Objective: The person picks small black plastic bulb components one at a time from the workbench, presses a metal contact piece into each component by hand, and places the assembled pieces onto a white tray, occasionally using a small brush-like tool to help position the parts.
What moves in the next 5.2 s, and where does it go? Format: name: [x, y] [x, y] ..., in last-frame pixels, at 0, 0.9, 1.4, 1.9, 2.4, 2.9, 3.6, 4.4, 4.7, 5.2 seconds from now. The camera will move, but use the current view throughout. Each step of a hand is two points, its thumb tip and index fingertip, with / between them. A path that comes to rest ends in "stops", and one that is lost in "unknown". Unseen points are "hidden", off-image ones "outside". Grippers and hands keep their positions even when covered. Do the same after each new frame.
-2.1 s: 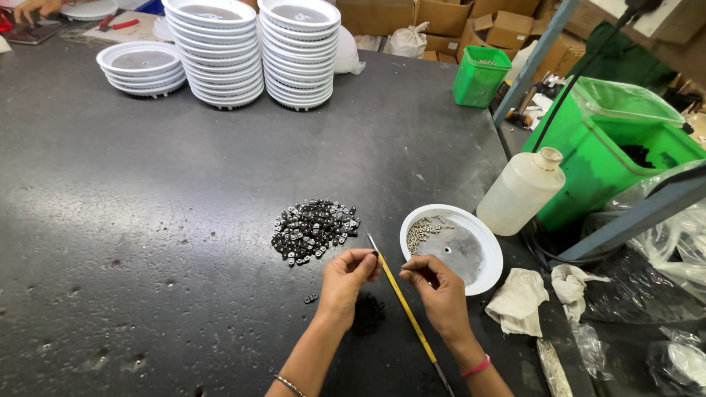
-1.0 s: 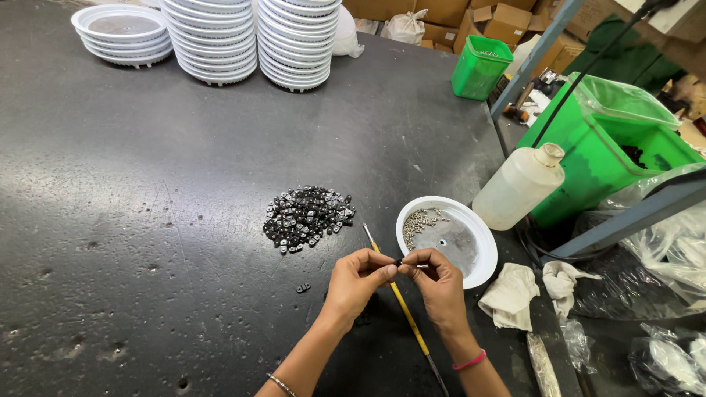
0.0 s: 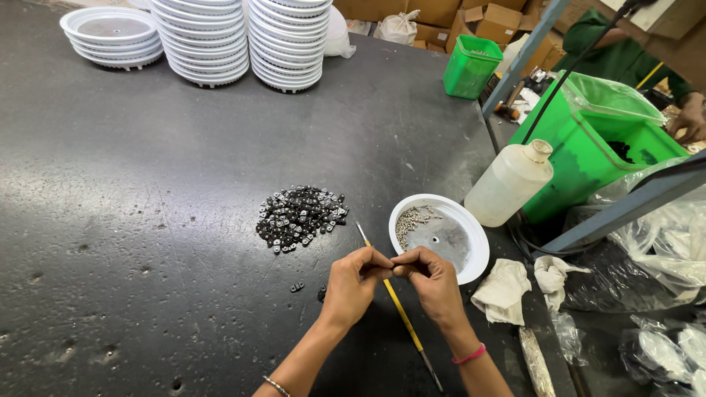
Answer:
small black plastic component: hidden hidden [334, 287] [341, 266] [349, 242] [374, 252] [385, 265] [387, 270] [389, 255] [365, 237]
small metal contact pin: hidden hidden hidden hidden hidden [397, 247] [388, 265] hidden hidden hidden
left hand: [386, 271]/[387, 266] [293, 215]/[287, 202] [330, 285]/[326, 275] [337, 269]/[332, 264] [347, 246]/[346, 237] [370, 257]/[369, 248] [380, 270]/[377, 264] [381, 271]/[381, 264] [380, 261]/[378, 256] [358, 237]/[357, 234]
right hand: [404, 271]/[394, 263] [396, 257]/[393, 248] [406, 253]/[401, 247] [458, 223]/[458, 215] [443, 215]/[445, 212] [405, 247]/[403, 241] [391, 267]/[392, 263] [395, 270]/[387, 264] [405, 258]/[401, 250] [440, 218]/[441, 214]

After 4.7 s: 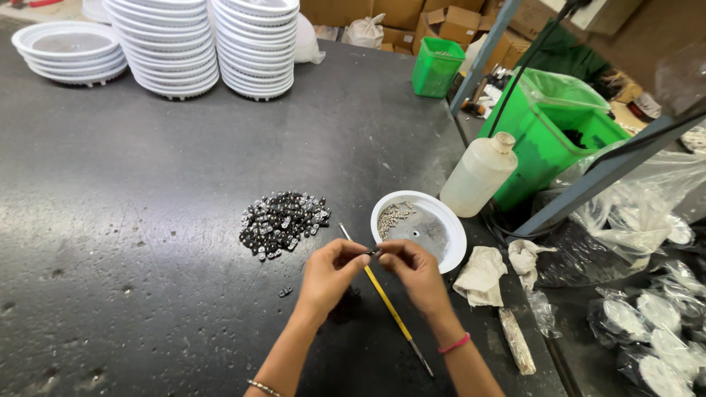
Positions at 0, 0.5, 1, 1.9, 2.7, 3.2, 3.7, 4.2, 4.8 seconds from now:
small black plastic component: [373, 253] [349, 236] [355, 244] [370, 255] [371, 264] [376, 260] [267, 220] hidden hidden
small black plastic component: hidden hidden hidden hidden hidden hidden hidden [330, 292] [329, 257]
small metal contact pin: hidden hidden [399, 221] [376, 254] hidden hidden hidden hidden hidden
left hand: [365, 259]/[362, 254] [342, 237]/[341, 235] [354, 251]/[358, 238] [365, 260]/[364, 257] [365, 267]/[364, 261] [371, 265]/[369, 259] [274, 223]/[268, 210] [327, 298]/[336, 283] [327, 259]/[323, 251]
right hand: [389, 253]/[385, 246] [420, 213]/[420, 209] [405, 228]/[403, 223] [381, 257]/[381, 253] [379, 265]/[375, 255] [381, 261]/[378, 256] [401, 244]/[394, 241] [397, 248]/[392, 245] [425, 231]/[421, 224]

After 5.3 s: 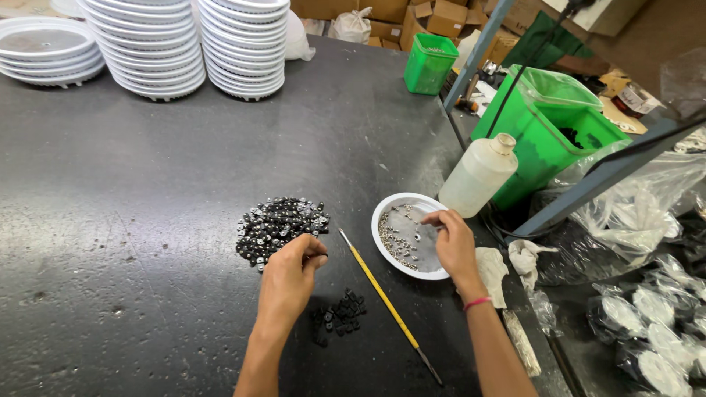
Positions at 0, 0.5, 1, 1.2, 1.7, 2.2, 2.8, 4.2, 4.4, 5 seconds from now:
small black plastic component: [324, 255] [341, 260] [350, 259] [357, 259] [363, 261] [367, 266] [362, 255] [375, 258] stops
small metal contact pin: hidden hidden hidden [385, 247] [367, 261] hidden hidden hidden hidden hidden
left hand: [323, 257]/[318, 250] [338, 262]/[335, 254] [346, 264]/[348, 250] [354, 265]/[354, 256] [360, 266]/[358, 262] [360, 271]/[360, 266] [360, 262]/[358, 256] [373, 265]/[370, 261] [376, 265]/[374, 259] [369, 263]/[367, 257]
right hand: [444, 231]/[426, 221] [415, 250]/[413, 243] [413, 243]/[413, 241] [392, 249]/[393, 243] [371, 263]/[376, 256] [383, 268]/[372, 260] [412, 246]/[412, 237] [383, 257]/[384, 248] [389, 259]/[379, 252] [382, 259]/[379, 254]

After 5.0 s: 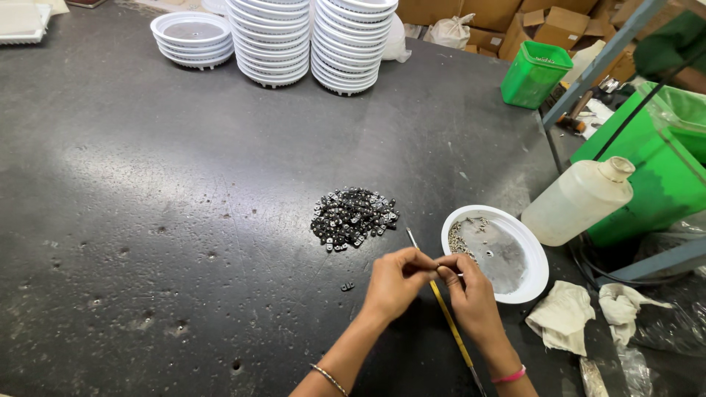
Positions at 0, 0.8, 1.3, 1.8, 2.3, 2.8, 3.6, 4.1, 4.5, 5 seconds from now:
small black plastic component: [347, 287] [347, 286] [359, 277] [381, 247] [405, 262] [423, 263] [430, 271] [430, 275] [424, 249] [425, 255]
small metal contact pin: hidden hidden hidden hidden hidden [440, 254] [429, 271] hidden hidden hidden
left hand: [429, 270]/[428, 263] [342, 287]/[334, 275] [355, 280]/[348, 273] [376, 253]/[370, 241] [398, 267]/[394, 256] [414, 267]/[415, 263] [420, 276]/[419, 269] [414, 277]/[418, 271] [414, 259]/[411, 254] [414, 255]/[411, 254]
right hand: [444, 269]/[441, 263] [477, 255]/[477, 250] [497, 263]/[493, 247] [485, 265]/[483, 254] [473, 269]/[472, 262] [446, 261]/[446, 255] [429, 272]/[434, 268] [435, 278]/[428, 271] [483, 259]/[481, 251] [469, 274]/[467, 263]

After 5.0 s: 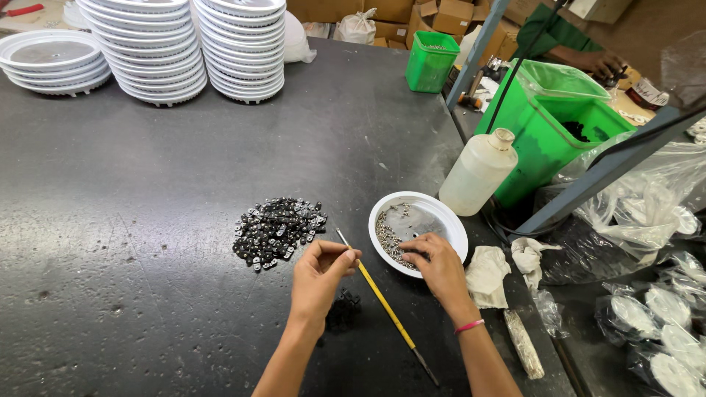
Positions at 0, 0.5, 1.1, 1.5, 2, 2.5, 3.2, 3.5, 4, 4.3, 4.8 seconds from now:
small black plastic component: [354, 253] [357, 258] [355, 261] [362, 264] [366, 263] [375, 266] hidden hidden hidden hidden hidden
small black plastic component: hidden hidden hidden hidden hidden hidden hidden hidden [348, 297] [347, 279] [359, 267]
small metal contact pin: hidden hidden hidden [392, 247] [370, 263] hidden hidden hidden hidden hidden hidden
left hand: [350, 253]/[347, 252] [356, 263]/[358, 254] [352, 267]/[354, 259] [360, 271]/[361, 260] [365, 270]/[360, 266] [369, 270]/[367, 264] [276, 238]/[277, 220] [303, 250]/[302, 237] [346, 301]/[345, 290] [344, 284]/[339, 276] [355, 273]/[354, 263]
right hand: [406, 257]/[403, 247] [408, 256]/[408, 251] [405, 258]/[407, 253] [396, 249]/[397, 246] [373, 262]/[378, 258] [383, 265]/[377, 261] [396, 244]/[395, 238] [408, 238]/[408, 233] [436, 230]/[438, 227] [414, 252]/[412, 244] [412, 246]/[412, 241]

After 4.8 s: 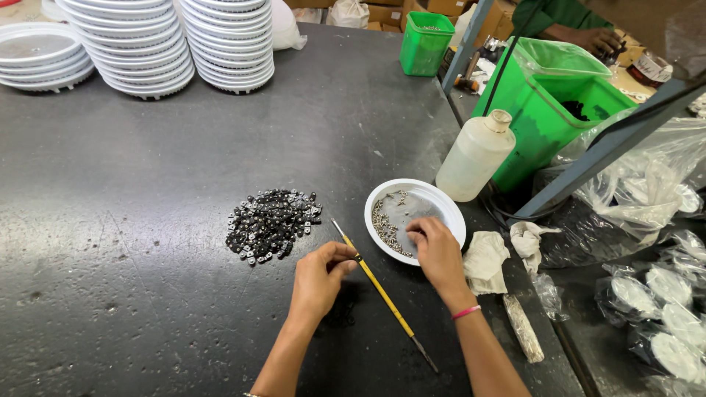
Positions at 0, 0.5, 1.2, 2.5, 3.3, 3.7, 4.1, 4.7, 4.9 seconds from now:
small black plastic component: [357, 257] [361, 251] [367, 255] [355, 245] [353, 243] [353, 244] [355, 245] [360, 250] [357, 251]
left hand: [353, 263]/[351, 253] [357, 258]/[354, 250] [359, 260]/[360, 253] [353, 247]/[350, 246] [352, 245]/[350, 242] [351, 247]/[349, 244] [354, 249]/[352, 246] [358, 254]/[356, 250] [357, 256]/[357, 248]
right hand: [410, 234]/[409, 228] [380, 246]/[379, 242] [370, 256]/[373, 249] [399, 244]/[395, 236] [402, 243]/[402, 237] [399, 244]/[397, 237] [395, 245]/[394, 241] [396, 244]/[395, 240] [404, 233]/[404, 226]

